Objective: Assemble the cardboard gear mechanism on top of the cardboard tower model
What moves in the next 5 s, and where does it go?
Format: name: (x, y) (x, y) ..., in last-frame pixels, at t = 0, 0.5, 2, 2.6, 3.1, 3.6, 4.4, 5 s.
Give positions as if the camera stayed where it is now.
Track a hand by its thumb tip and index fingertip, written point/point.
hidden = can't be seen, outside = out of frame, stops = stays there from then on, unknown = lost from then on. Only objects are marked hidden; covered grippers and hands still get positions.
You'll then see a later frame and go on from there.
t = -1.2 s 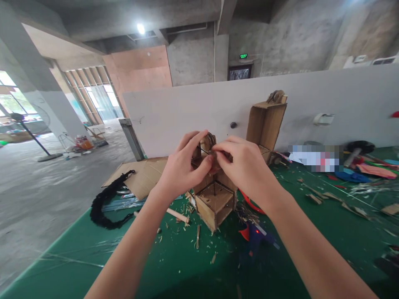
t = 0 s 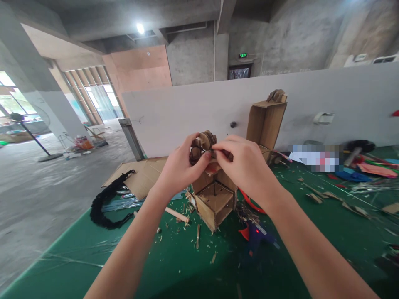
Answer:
small cardboard scrap: hidden hidden hidden hidden hidden hidden (219, 152) (221, 132)
left hand: (208, 153)/(206, 137) (205, 151)/(205, 149) (203, 150)/(200, 159) (208, 149)/(211, 134) (208, 146)/(207, 135) (207, 138)/(203, 153) (212, 149)/(211, 148) (217, 152)/(213, 148)
right hand: (219, 151)/(210, 152) (222, 149)/(211, 151) (223, 152)/(212, 154) (223, 152)/(212, 155) (220, 153)/(209, 158) (219, 155)/(210, 161) (231, 153)/(224, 162) (232, 135)/(219, 136)

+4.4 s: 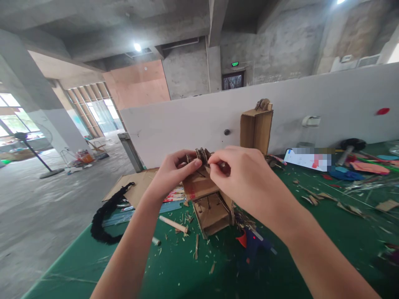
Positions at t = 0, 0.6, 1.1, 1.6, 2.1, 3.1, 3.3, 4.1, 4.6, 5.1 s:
small cardboard scrap: (208, 164) (207, 147) (204, 150) hidden hidden hidden hidden hidden hidden hidden
left hand: (203, 161)/(203, 159) (207, 164)/(205, 159) (208, 166)/(204, 161) (208, 162)/(205, 160) (205, 159)/(203, 161) (201, 151)/(202, 153) (204, 156)/(201, 143) (200, 156)/(201, 151) (199, 156)/(198, 146) (200, 157)/(201, 156)
right hand: (218, 165)/(212, 173) (216, 149)/(206, 150) (214, 154)/(205, 158) (213, 159)/(205, 162) (212, 159)/(204, 159) (211, 163)/(204, 167) (213, 162)/(205, 166) (213, 162)/(204, 166) (214, 160)/(205, 162) (214, 160)/(205, 162)

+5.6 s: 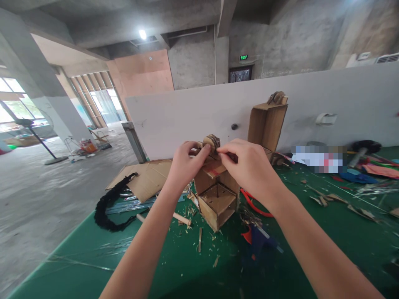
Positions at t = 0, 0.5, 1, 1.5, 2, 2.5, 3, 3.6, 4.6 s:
left hand: (210, 146)/(204, 157) (210, 147)/(205, 154) (207, 151)/(206, 139) (207, 151)/(207, 142) (202, 145)/(203, 137) (211, 145)/(211, 146) (207, 135)/(204, 155) (208, 150)/(209, 136) (210, 141)/(211, 142)
right hand: (224, 154)/(214, 155) (222, 155)/(213, 157) (215, 159)/(208, 164) (217, 168)/(211, 174) (217, 169)/(211, 176) (218, 163)/(211, 168) (219, 161)/(210, 164) (218, 156)/(212, 159) (218, 156)/(211, 162)

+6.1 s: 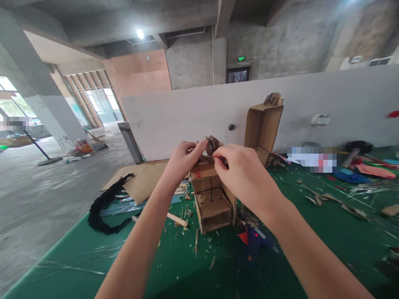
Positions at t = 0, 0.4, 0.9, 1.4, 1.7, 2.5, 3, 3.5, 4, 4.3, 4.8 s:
small cardboard scrap: hidden hidden (217, 159) (257, 134) (280, 139) hidden hidden hidden hidden hidden hidden
left hand: (207, 141)/(207, 149) (205, 142)/(207, 140) (205, 141)/(206, 144) (197, 137)/(193, 137) (184, 133)/(179, 128) (182, 153)/(177, 154) (183, 156)/(175, 160) (181, 152)/(177, 132) (205, 163)/(201, 148) (205, 168)/(200, 155) (205, 170)/(199, 160)
right hand: (219, 158)/(211, 163) (220, 159)/(212, 164) (227, 159)/(221, 165) (265, 133)/(270, 140) (284, 139)/(285, 146) (286, 145)/(282, 135) (217, 155)/(208, 137) (226, 147)/(220, 146) (220, 156)/(215, 149) (223, 153)/(219, 156) (249, 142)/(249, 141)

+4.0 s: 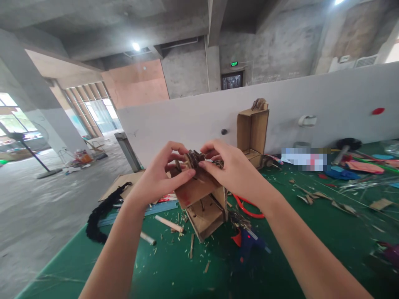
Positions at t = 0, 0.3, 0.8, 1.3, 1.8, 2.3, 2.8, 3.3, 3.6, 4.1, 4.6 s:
left hand: (192, 170)/(188, 156) (191, 175)/(186, 163) (191, 177)/(185, 167) (197, 179)/(189, 160) (197, 180)/(190, 165) (199, 181)/(191, 160) (194, 180)/(189, 167) (196, 176)/(192, 159) (188, 174)/(189, 165) (192, 171)/(188, 155) (198, 164)/(195, 162)
right hand: (205, 163)/(200, 156) (205, 161)/(202, 163) (234, 148)/(235, 147) (231, 151)/(232, 154) (229, 157)/(231, 161) (204, 162)/(201, 146) (198, 174)/(181, 155) (199, 170)/(185, 155) (197, 170)/(182, 161) (198, 166)/(188, 163) (206, 159)/(196, 161)

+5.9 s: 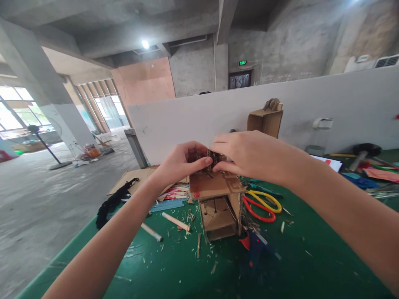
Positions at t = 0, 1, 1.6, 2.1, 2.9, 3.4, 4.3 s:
left hand: (214, 160)/(210, 157) (210, 158)/(213, 149) (212, 164)/(211, 155) (208, 158)/(219, 150) (205, 156)/(217, 140) (182, 149)/(185, 153) (201, 154)/(207, 154)
right hand: (217, 166)/(217, 159) (222, 163)/(214, 152) (222, 160)/(213, 153) (224, 160)/(210, 147) (220, 165)/(212, 157) (216, 165)/(215, 157) (216, 168)/(210, 163)

